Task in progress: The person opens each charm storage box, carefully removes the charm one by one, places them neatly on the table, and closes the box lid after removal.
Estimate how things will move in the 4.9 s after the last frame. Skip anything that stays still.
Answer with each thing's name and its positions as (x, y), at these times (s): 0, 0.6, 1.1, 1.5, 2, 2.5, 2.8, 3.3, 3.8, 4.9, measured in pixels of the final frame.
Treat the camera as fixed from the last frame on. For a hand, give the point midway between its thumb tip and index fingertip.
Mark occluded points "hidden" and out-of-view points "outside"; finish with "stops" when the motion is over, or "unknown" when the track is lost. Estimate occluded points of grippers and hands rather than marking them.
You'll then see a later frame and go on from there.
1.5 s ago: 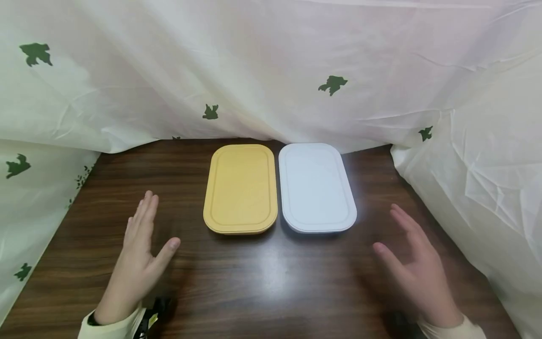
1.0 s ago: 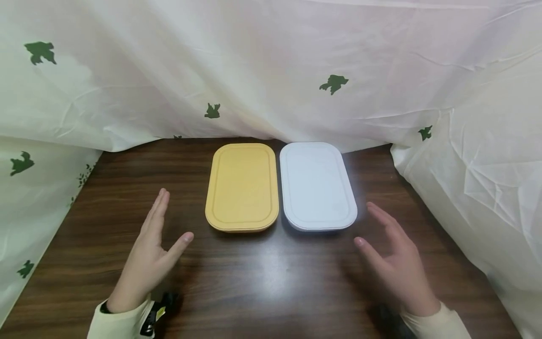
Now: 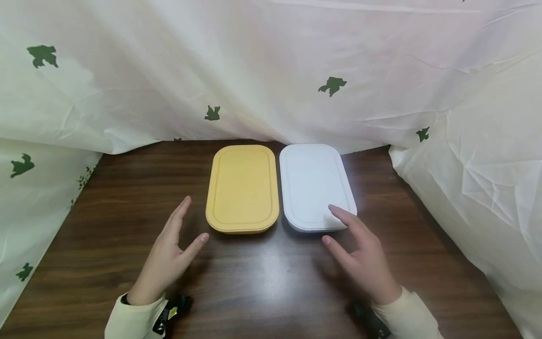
left hand: (200, 219) (208, 218) stops
right hand: (332, 226) (307, 222) (287, 227) (278, 225) (271, 224) (271, 226) (272, 224) (281, 215) (267, 217) (257, 210)

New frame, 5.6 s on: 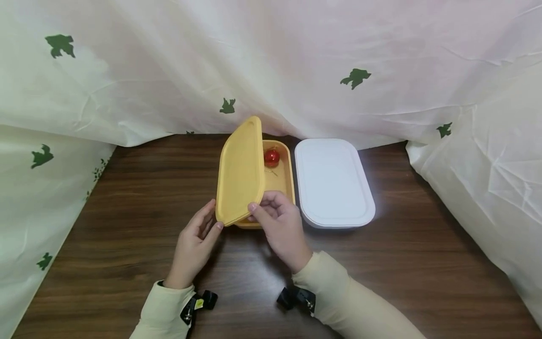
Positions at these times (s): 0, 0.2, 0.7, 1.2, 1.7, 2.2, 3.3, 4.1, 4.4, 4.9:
yellow box lid: (241, 171) (237, 174) (222, 183) (205, 182) (193, 187) (195, 188) (187, 192) (189, 197) (192, 197) (199, 195)
left hand: (220, 213) (219, 213) (221, 216) (203, 213) (183, 214) (177, 213) (149, 211) (153, 212) (157, 217) (165, 220)
right hand: (254, 204) (246, 206) (226, 221) (209, 229) (190, 236) (192, 237) (209, 241) (210, 240) (215, 238) (219, 236)

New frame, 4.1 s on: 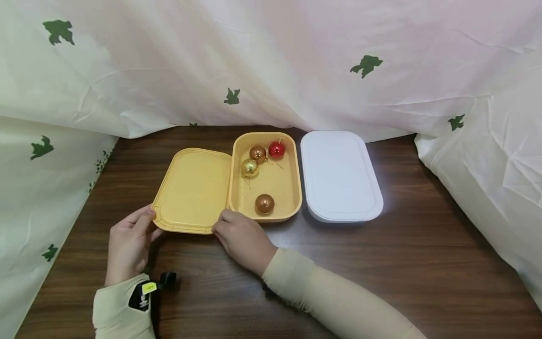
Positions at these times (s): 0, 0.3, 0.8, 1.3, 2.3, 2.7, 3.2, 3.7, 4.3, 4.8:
yellow box lid: (193, 190) (197, 191) (204, 188) (206, 187) stops
left hand: (157, 206) (161, 211) (169, 213) (171, 213) (172, 213) (170, 212) (180, 208) (210, 210) (231, 207) (237, 208)
right hand: (215, 234) (220, 233) (224, 230) (226, 233) (220, 235) (227, 235) (237, 230) (251, 226) (268, 223) (288, 214)

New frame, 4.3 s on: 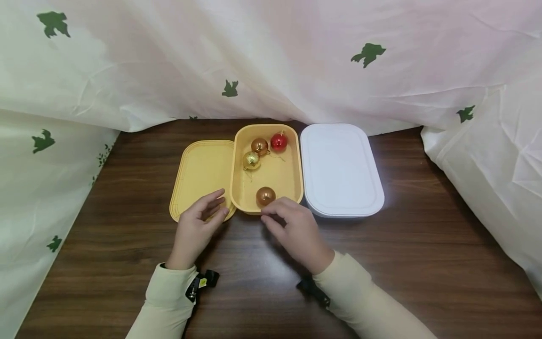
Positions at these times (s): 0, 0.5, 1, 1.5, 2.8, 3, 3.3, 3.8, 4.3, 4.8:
white box lid: (341, 169) (341, 169) (341, 169) (342, 168) (348, 160) (351, 155) (356, 154) (365, 151) (368, 147) (376, 149)
left hand: (228, 202) (234, 203) (237, 204) (238, 202) (237, 203) (237, 203) (235, 199) (265, 206) (317, 222) (363, 220)
right hand: (264, 218) (285, 210) (308, 202) (313, 203) (333, 191) (342, 189) (352, 186) (370, 180) (381, 175) (396, 171)

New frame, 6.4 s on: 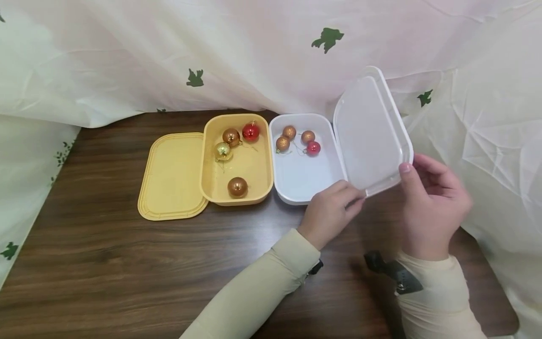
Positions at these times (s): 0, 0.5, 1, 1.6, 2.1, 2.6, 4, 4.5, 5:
white box lid: (371, 133) (382, 141) (385, 148) (385, 153) (377, 161) (371, 165) stops
left hand: (371, 200) (373, 204) (350, 199) (306, 198) (302, 203) (302, 202) (294, 196) (300, 200) (299, 200)
right hand: (417, 161) (439, 165) (446, 168) (442, 176) (428, 184) (414, 191) (411, 196) stops

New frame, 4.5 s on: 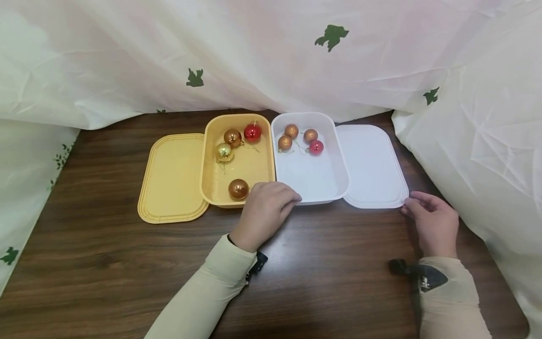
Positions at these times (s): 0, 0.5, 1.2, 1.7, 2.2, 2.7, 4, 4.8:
left hand: (303, 202) (303, 203) (302, 202) (303, 202) (303, 202) (304, 202) (287, 184) (240, 161)

